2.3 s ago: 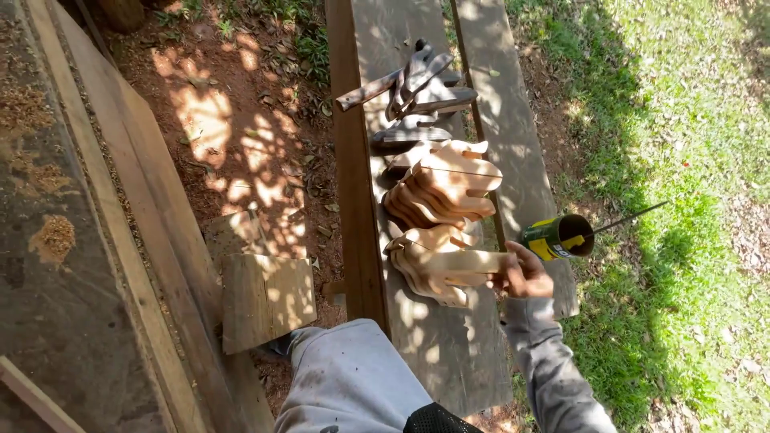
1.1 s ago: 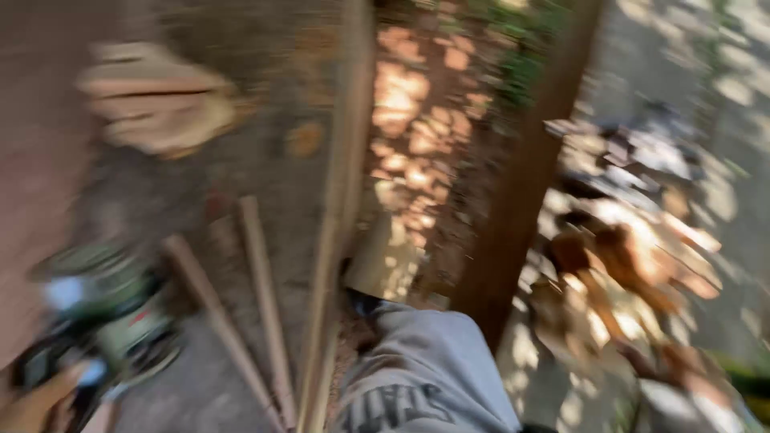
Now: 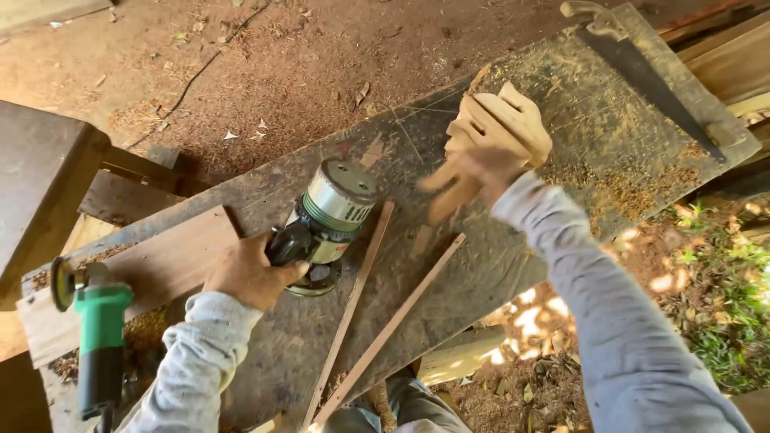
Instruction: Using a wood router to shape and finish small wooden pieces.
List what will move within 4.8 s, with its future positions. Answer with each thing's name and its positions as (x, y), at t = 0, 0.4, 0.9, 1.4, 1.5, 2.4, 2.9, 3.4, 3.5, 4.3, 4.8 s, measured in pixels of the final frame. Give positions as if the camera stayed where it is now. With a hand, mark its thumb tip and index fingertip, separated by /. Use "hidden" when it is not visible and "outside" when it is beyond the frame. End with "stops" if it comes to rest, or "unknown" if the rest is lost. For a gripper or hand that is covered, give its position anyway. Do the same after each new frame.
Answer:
green and silver wood router: (325, 226) (319, 230) (313, 242) (392, 219) (391, 222) (402, 220) (411, 216) (412, 215) (411, 214) (407, 218) (391, 220)
notched curved wooden piece: (451, 190) (396, 278) (404, 274) (432, 289) (427, 294) (426, 273) (430, 277) (438, 285) (439, 285) (429, 283) (431, 289)
left hand: (310, 274)/(292, 263) (312, 275)/(293, 267) (313, 307)/(304, 290) (382, 290)/(371, 282) (386, 292)/(374, 284) (385, 291)/(387, 281) (387, 286)/(389, 273) (389, 284)/(391, 273) (388, 284)/(389, 271) (389, 287)/(391, 279) (372, 294)/(374, 283)
right hand: (438, 166)/(466, 138) (407, 292)/(382, 246) (411, 276)/(429, 235) (438, 270)/(465, 230) (436, 268)/(459, 230) (434, 250)/(443, 242) (439, 250)/(448, 243) (449, 250)/(456, 250) (451, 251)/(457, 250) (438, 250)/(446, 245) (440, 259)/(442, 250)

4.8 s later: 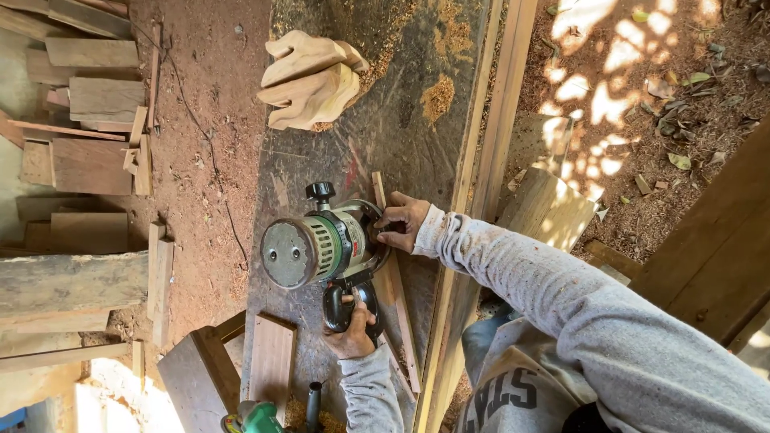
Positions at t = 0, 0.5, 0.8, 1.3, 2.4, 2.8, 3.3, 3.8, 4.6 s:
green and silver wood router: (321, 250) (317, 259) (312, 269) (315, 288) (316, 305) (315, 309) (312, 289) (294, 306) (309, 309)
notched curved wooden piece: (383, 274) (383, 274) (374, 269) (373, 254) (371, 253) (369, 251) (377, 252) (384, 250) (371, 190)
left hand: (357, 308)/(350, 302) (355, 316)/(348, 307) (355, 322)/(347, 313) (363, 338)/(353, 331) (370, 348)/(357, 344) (370, 350)/(354, 346) (347, 350)/(329, 341) (328, 356)/(315, 351) (344, 359)/(333, 355)
right hand: (383, 238)/(382, 228) (379, 244)/(370, 232) (374, 251)/(361, 237) (376, 265)/(359, 250) (377, 279)/(358, 262) (376, 280)/(356, 261) (390, 279)/(355, 247) (399, 228)/(372, 215) (386, 241)/(368, 246)

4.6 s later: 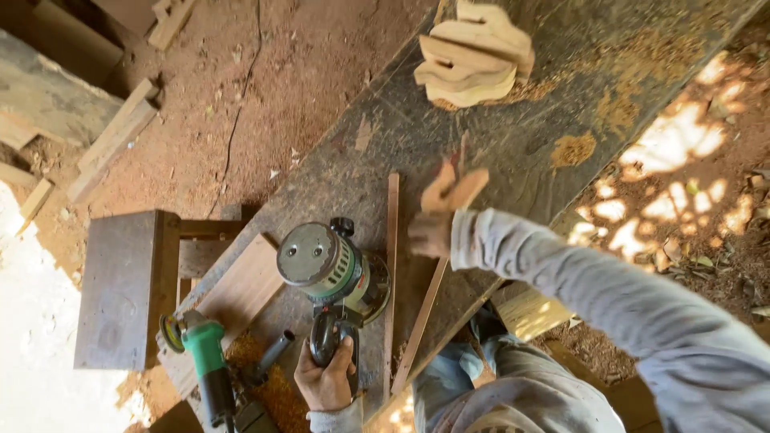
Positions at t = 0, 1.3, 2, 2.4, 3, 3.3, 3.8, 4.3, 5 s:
green and silver wood router: (333, 274) (334, 266) (353, 263) (349, 261) (349, 257) (349, 252) (353, 253) (349, 256) (343, 274)
notched curved wooden piece: (450, 195) (416, 281) (418, 293) (418, 293) (414, 296) stops
left hand: (347, 342)/(335, 332) (354, 342)/(341, 329) (376, 330)/(363, 319) (369, 329)/(364, 320) (365, 327)/(360, 317) (364, 323)/(361, 313) (369, 324)/(364, 312) (368, 327)/(364, 315) (368, 343)/(362, 332)
right hand: (435, 248)/(417, 244) (420, 287)/(421, 236) (418, 270)/(408, 252) (416, 265)/(412, 254) (415, 263)/(412, 253) (414, 258)/(411, 248) (414, 255)/(411, 246) (417, 258)/(414, 249) (416, 273)/(411, 261)

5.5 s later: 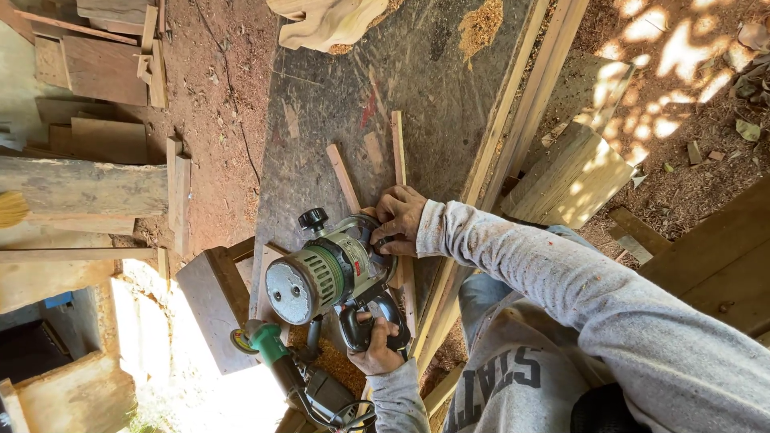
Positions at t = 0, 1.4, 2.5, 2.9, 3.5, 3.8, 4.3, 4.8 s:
green and silver wood router: (328, 277) (342, 300) (348, 313) (348, 314) (350, 314) (343, 314) (299, 267) (281, 233)
notched curved wooden piece: (391, 259) (369, 227) (371, 232) (370, 231) (370, 231) (370, 232) (382, 243) (394, 219)
left hand: (379, 324)/(370, 317) (396, 345)/(382, 339) (402, 356)/(388, 348) (401, 357)/(387, 351) (403, 359)/(389, 352) (384, 366)/(363, 351) (316, 325)/(302, 315) (280, 271)/(274, 276)
right hand: (384, 249)/(376, 240) (376, 254)/(355, 204) (385, 262)/(352, 203) (386, 262)/(353, 202) (388, 263)/(353, 202) (384, 266)/(352, 200) (368, 224)/(365, 192) (383, 181)/(387, 179)

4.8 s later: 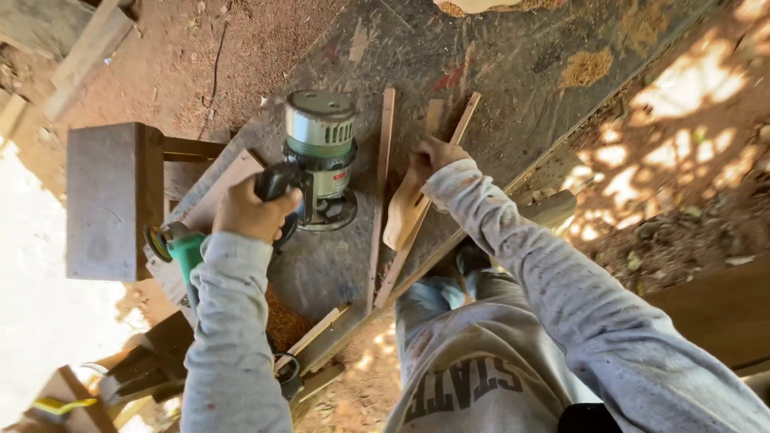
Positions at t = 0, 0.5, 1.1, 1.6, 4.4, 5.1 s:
green and silver wood router: (318, 162) (326, 162) (318, 174) (298, 182) hidden (299, 190)
notched curved wooden piece: (407, 207) (425, 228) (459, 183) (519, 212) outside hidden
left hand: (296, 200)/(284, 201) (306, 179)/(293, 176) (297, 188)/(284, 185) (274, 190)/(270, 189) unknown
right hand: (417, 168)/(418, 168) (415, 184)/(409, 181) (445, 134)/(437, 145) (559, 194)/(560, 122) outside (685, 346)/(728, 295)

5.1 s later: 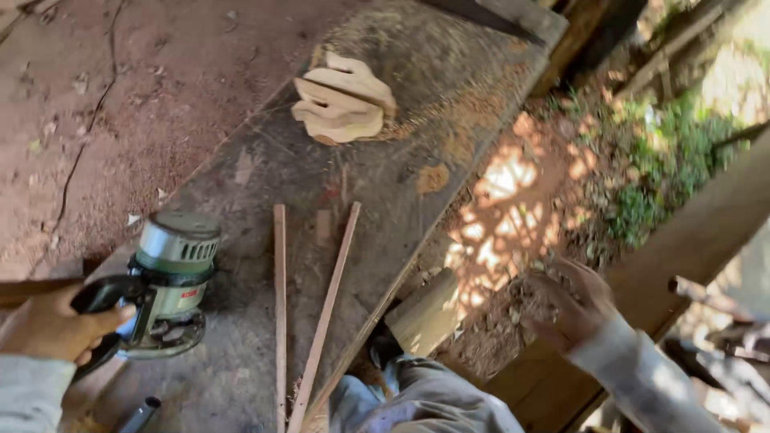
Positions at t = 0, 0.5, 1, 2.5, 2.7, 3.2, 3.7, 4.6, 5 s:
green and silver wood router: (166, 286) (138, 298) (142, 304) (265, 236) (268, 237) (265, 232) (267, 226) (269, 214) (273, 214)
notched curved wooden piece: (338, 103) (263, 100) (254, 222) (322, 254) (337, 257) (346, 262) (354, 261) (372, 253) (373, 254)
left hand: (128, 311)/(114, 312) (96, 339)/(79, 315) (119, 334)/(96, 327) (288, 305)/(277, 301) (288, 306)/(276, 300) (282, 304)/(277, 298) (272, 298)/(268, 288) (264, 285)/(260, 274) (265, 286)/(263, 274)
right hand: (530, 316)/(535, 269) (310, 142)/(283, 100) (319, 213)/(306, 206) (321, 260)/(330, 217) (322, 253)/(324, 220) (326, 245)/(323, 232) (331, 245)/(328, 232) (341, 240)/(342, 230) (342, 242)/(346, 232)

